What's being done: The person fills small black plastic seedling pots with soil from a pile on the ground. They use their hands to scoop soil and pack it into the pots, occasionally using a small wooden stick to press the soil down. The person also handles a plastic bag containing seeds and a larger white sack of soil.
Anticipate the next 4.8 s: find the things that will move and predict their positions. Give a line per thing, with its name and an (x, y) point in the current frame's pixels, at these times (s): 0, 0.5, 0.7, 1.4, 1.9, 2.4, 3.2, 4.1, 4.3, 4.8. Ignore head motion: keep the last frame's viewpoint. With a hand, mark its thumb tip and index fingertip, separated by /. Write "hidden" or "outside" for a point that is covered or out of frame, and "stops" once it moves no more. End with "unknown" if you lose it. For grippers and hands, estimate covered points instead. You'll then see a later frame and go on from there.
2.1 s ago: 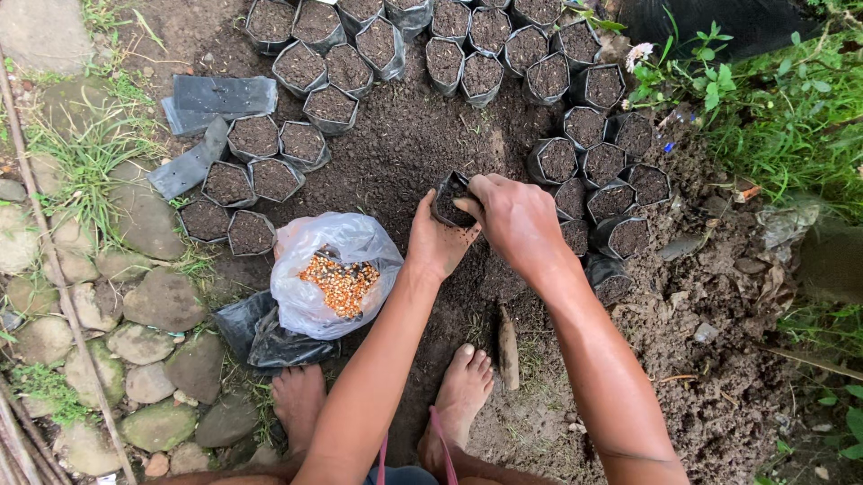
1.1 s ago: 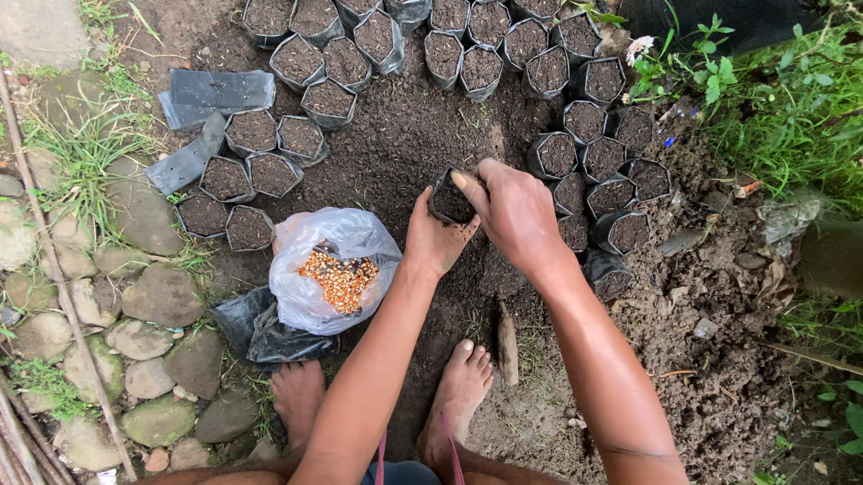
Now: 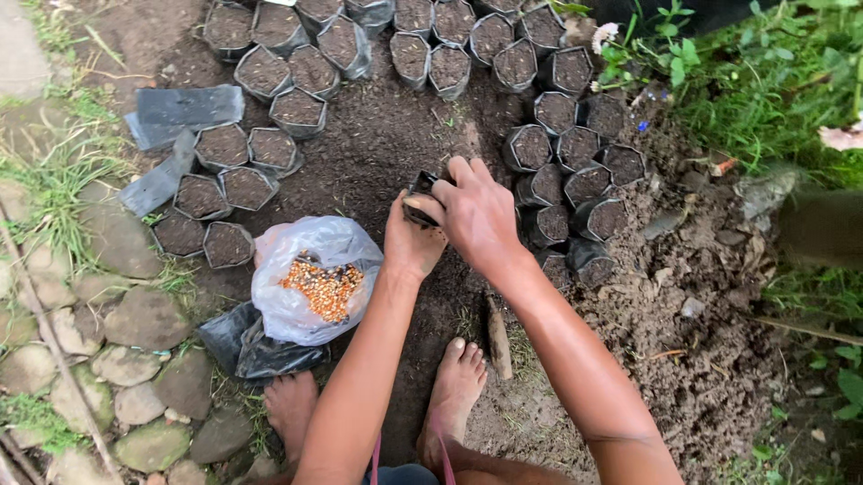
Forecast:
black plastic seedling pot: (422, 199) (424, 200) (413, 195) (364, 186) (376, 193) (427, 197) (425, 199) (418, 199) (419, 201) (439, 186)
left hand: (406, 195)/(419, 195) (406, 190)/(430, 182) (395, 187)/(417, 177) (341, 179)/(365, 167) (354, 182)/(371, 174) (403, 186)/(421, 184) (405, 190)/(432, 187) (396, 181)/(431, 181) (402, 188)/(432, 187) (413, 171)/(435, 167)
right hand: (413, 203)/(449, 204) (495, 192)/(491, 190) (733, 170)/(742, 154) (400, 263)/(399, 235) (419, 227)/(425, 220) (438, 201)/(426, 181) (419, 208)/(420, 200) (411, 233)/(412, 192) (430, 218)/(435, 200) (357, 285)/(354, 285)

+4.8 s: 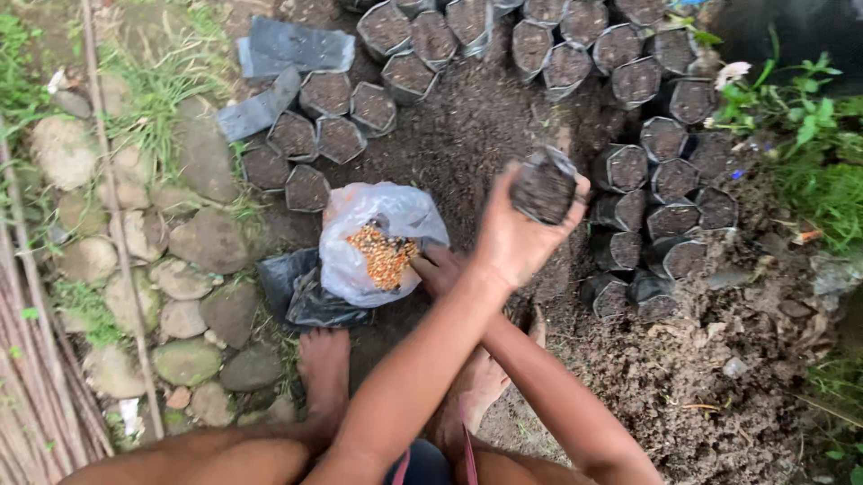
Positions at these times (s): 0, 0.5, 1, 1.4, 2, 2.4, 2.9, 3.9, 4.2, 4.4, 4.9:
black plastic seedling pot: (543, 187) (559, 219) (560, 222) (523, 193) (511, 197) (442, 162) (432, 169) (514, 192) (519, 195) stops
single corn kernel: hidden hidden hidden hidden (506, 190) (439, 157) (430, 165) (513, 187) hidden hidden hidden
left hand: (521, 166)/(545, 167) (534, 191)/(555, 193) (538, 195)/(558, 196) (501, 168)/(525, 170) (490, 177)/(513, 182) (419, 143)/(447, 144) (411, 151)/(437, 148) (499, 173)/(516, 179) (506, 172)/(514, 182) (505, 171)/(516, 179) (502, 175)/(529, 185)
right hand: (415, 262)/(412, 262) (407, 261)/(406, 248) (415, 261)/(414, 250) (446, 241)/(448, 234) (557, 197)/(556, 197) (469, 261)/(492, 235) (435, 197)/(445, 166) (555, 210)/(560, 187) (572, 190)/(569, 178) (561, 196)/(559, 176) (529, 235)/(547, 195)

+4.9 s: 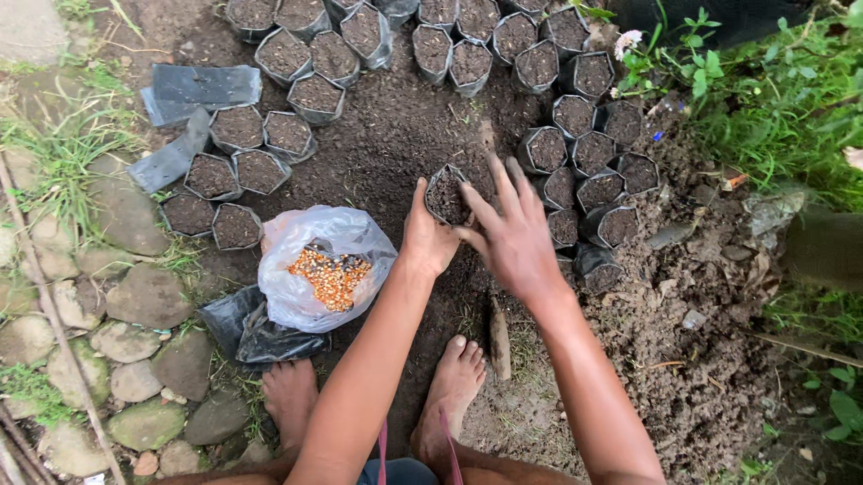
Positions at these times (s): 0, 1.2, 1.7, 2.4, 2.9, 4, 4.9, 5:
black plastic seedling pot: (448, 197) (462, 207) (458, 211) (412, 190) (414, 193) (410, 192) (414, 199) (417, 199)
trowel with wooden handle: (494, 292) (494, 292) (494, 292) (491, 285) (530, 247) (525, 235) (516, 190) (516, 190)
left hand: (428, 175)/(458, 180) (446, 180)/(462, 188) (442, 182)/(460, 194) (396, 172)/(415, 172) (394, 175)/(413, 176) (392, 176)/(412, 178) (397, 181)/(418, 182) (398, 182)/(419, 183)
right hand: (454, 231)/(465, 188) (488, 197)/(489, 183) (491, 198)/(494, 186) (476, 323)/(489, 320) (507, 280)/(525, 281) (493, 275)/(501, 259) (439, 220)/(445, 206) (449, 222)/(451, 211)

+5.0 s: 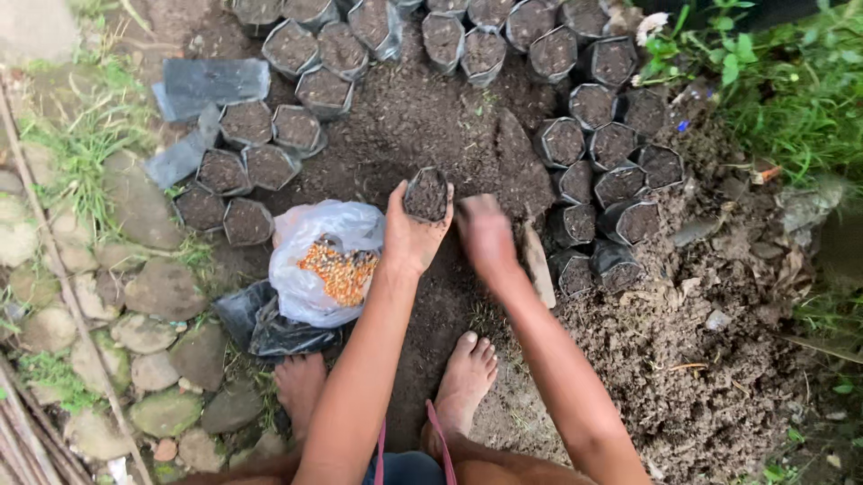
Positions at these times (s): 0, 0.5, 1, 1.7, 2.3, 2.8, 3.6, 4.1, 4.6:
black plastic seedling pot: (426, 195) (451, 194) (450, 197) (465, 214) (476, 216) (468, 210) (481, 218) (482, 217) (484, 226)
left hand: (407, 179)/(429, 179) (431, 179)/(448, 181) (415, 160)/(439, 175) (421, 191)/(456, 184) (448, 196)/(474, 184) (457, 195)/(473, 177) (442, 186)/(483, 182) (448, 184)/(478, 179) (462, 195)/(485, 196)
right hand: (459, 218)/(461, 207) (477, 193)/(472, 169) (463, 192)/(474, 165) (492, 204)/(489, 192) (466, 232)/(476, 192) (463, 245)/(475, 193) (486, 246)/(495, 245) (484, 256)/(497, 240) (495, 207)/(502, 205)

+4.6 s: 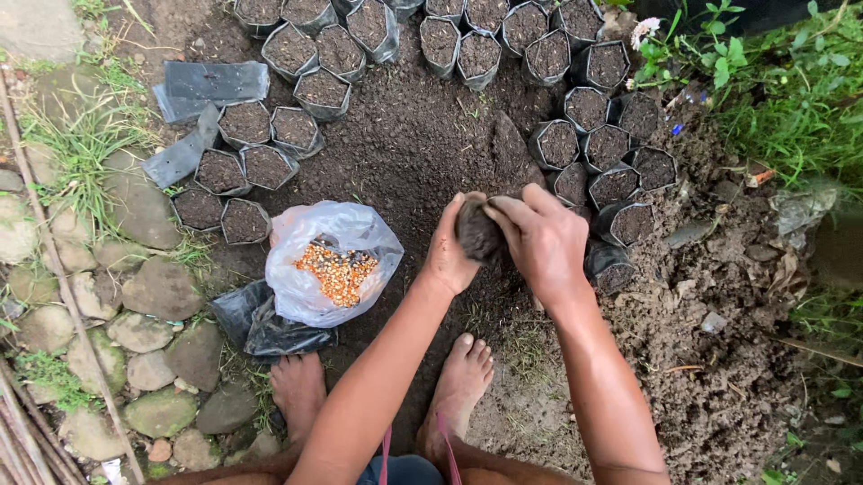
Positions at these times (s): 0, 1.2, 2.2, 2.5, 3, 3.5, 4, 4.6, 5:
black plastic seedling pot: (479, 228) (434, 209) (456, 203) (459, 208) (463, 215) (462, 218) (464, 217) (470, 220) (441, 215)
left hand: (458, 198)/(481, 199) (413, 189)/(423, 182) (442, 184)/(457, 182) (445, 183)/(469, 183) (447, 189)/(462, 192) (442, 194)/(457, 195) (448, 192)/(466, 192) (454, 200)/(473, 199) (430, 195)/(443, 193)
right hand: (490, 209)/(497, 206) (475, 218)/(481, 210) (433, 272)/(448, 222) (456, 230)/(464, 212) (458, 229)/(469, 220) (467, 235)/(471, 212) (478, 237)/(480, 221) (475, 228)/(488, 216) (616, 217)/(643, 216)

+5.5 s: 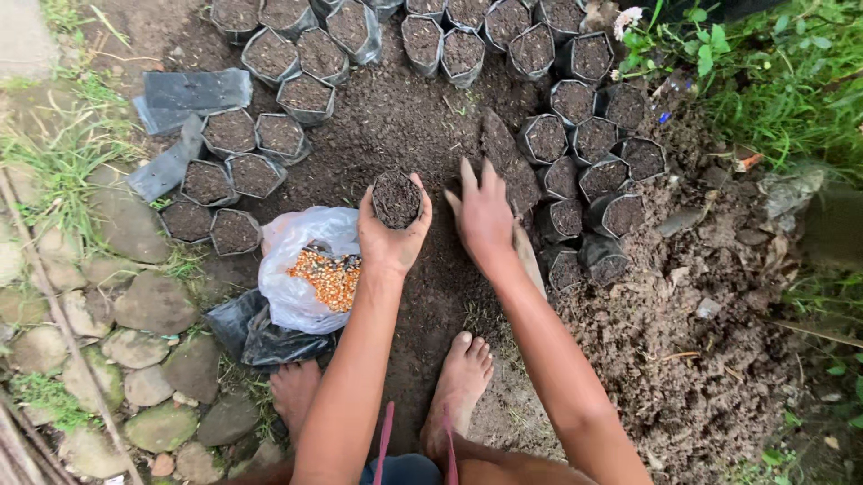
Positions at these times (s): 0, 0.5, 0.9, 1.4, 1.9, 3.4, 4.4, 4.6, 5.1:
black plastic seedling pot: (395, 199) (409, 206) (435, 206) (437, 206) (440, 205) (436, 216) (239, 270) (231, 273) (225, 273)
left hand: (373, 183)/(392, 176) (380, 189)/(397, 183) (407, 186)/(424, 188) (408, 182)/(426, 183) (419, 179)/(444, 181) (407, 191)/(430, 192) (420, 225)/(432, 224) (416, 222)/(429, 220) (398, 232)/(410, 235)
right hand: (448, 194)/(467, 162) (456, 220)/(463, 208) (451, 201)/(443, 183) (440, 213)/(440, 182) (415, 273)/(418, 211) (428, 254)/(417, 198) (225, 289)/(191, 284) (230, 304)/(173, 287) (246, 330)/(225, 321)

